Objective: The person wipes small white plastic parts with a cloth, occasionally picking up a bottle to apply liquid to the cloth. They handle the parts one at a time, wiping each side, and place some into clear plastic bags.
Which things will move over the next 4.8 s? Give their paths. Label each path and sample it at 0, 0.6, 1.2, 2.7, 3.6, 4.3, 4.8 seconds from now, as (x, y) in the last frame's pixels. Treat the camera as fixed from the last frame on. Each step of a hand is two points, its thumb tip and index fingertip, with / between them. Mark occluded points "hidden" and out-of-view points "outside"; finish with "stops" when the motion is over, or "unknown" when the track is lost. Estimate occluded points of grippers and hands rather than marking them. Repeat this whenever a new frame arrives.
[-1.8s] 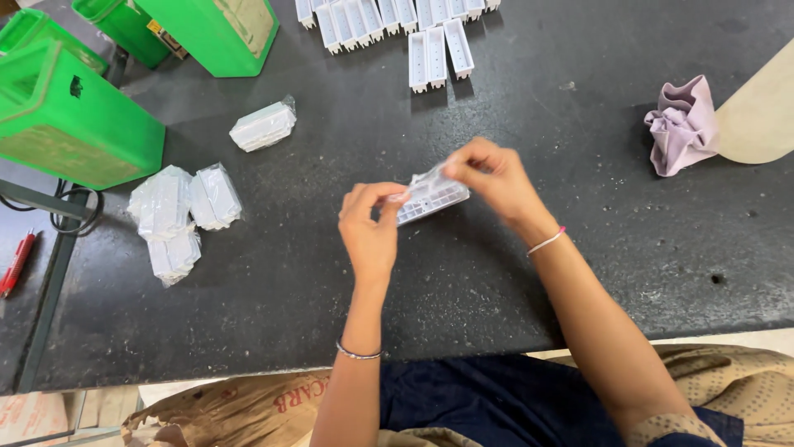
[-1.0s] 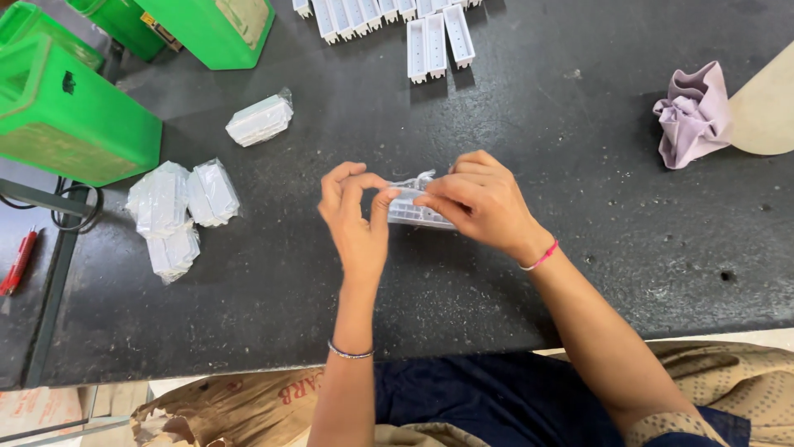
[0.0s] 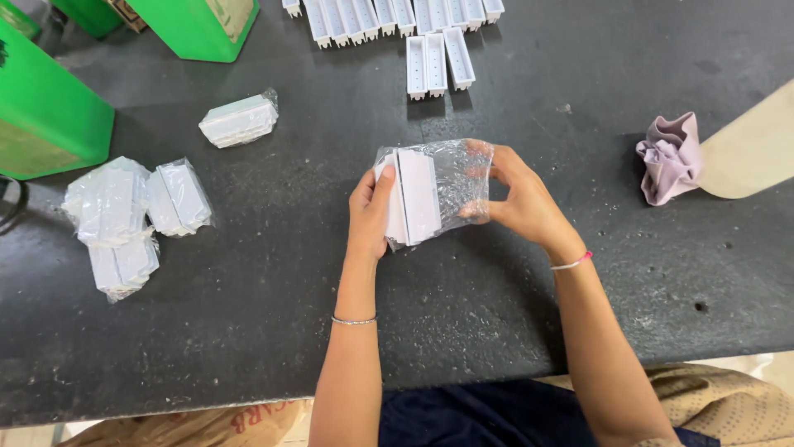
clear plastic bag: (440, 189) (443, 204) (444, 217) (449, 217) (395, 204) (394, 170) (416, 157)
white rectangular plastic part: (421, 195) (432, 207) (428, 221) (481, 191) (481, 191) (477, 204) (485, 185)
white rectangular plastic part: (395, 199) (417, 210) (413, 226) (416, 221) (502, 183) (492, 176) (503, 167)
left hand: (390, 172)/(400, 167) (402, 174)/(406, 167) (422, 179)/(420, 177) (402, 174)/(411, 173) (331, 176)/(339, 178) (320, 166)/(335, 164) (347, 145)/(360, 150)
right hand: (463, 210)/(465, 146) (453, 214)/(449, 195) (446, 213)/(442, 197) (450, 214)/(447, 201) (503, 171)/(497, 138) (493, 222)/(486, 164) (517, 189)/(528, 154)

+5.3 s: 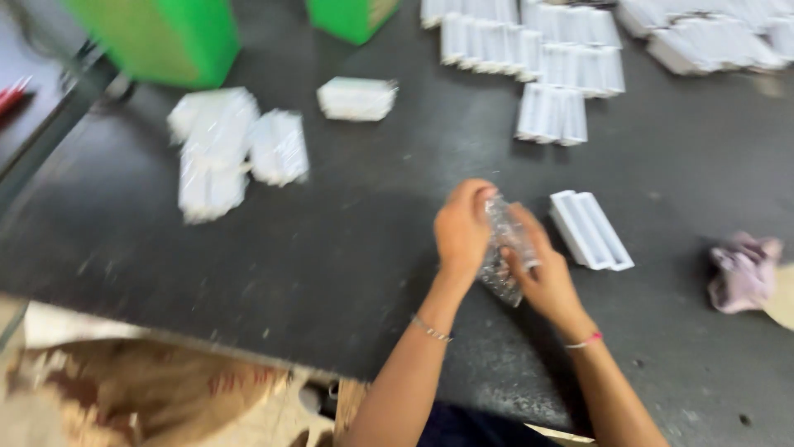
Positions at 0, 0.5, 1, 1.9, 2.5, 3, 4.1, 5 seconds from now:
clear plastic bag: (504, 246) (540, 248) outside hidden hidden hidden hidden hidden
left hand: (485, 187)/(484, 185) (536, 263)/(548, 249) (510, 278)/(520, 266) (528, 266)/(529, 260) (533, 271)/(534, 265) (535, 272)/(538, 266) (569, 280)/(574, 277) (598, 283)/(604, 280)
right hand: (507, 254)/(520, 213) (537, 277)/(547, 238) outside (667, 422)/(669, 420) outside outside (730, 364)/(753, 365) (750, 373)/(771, 372)

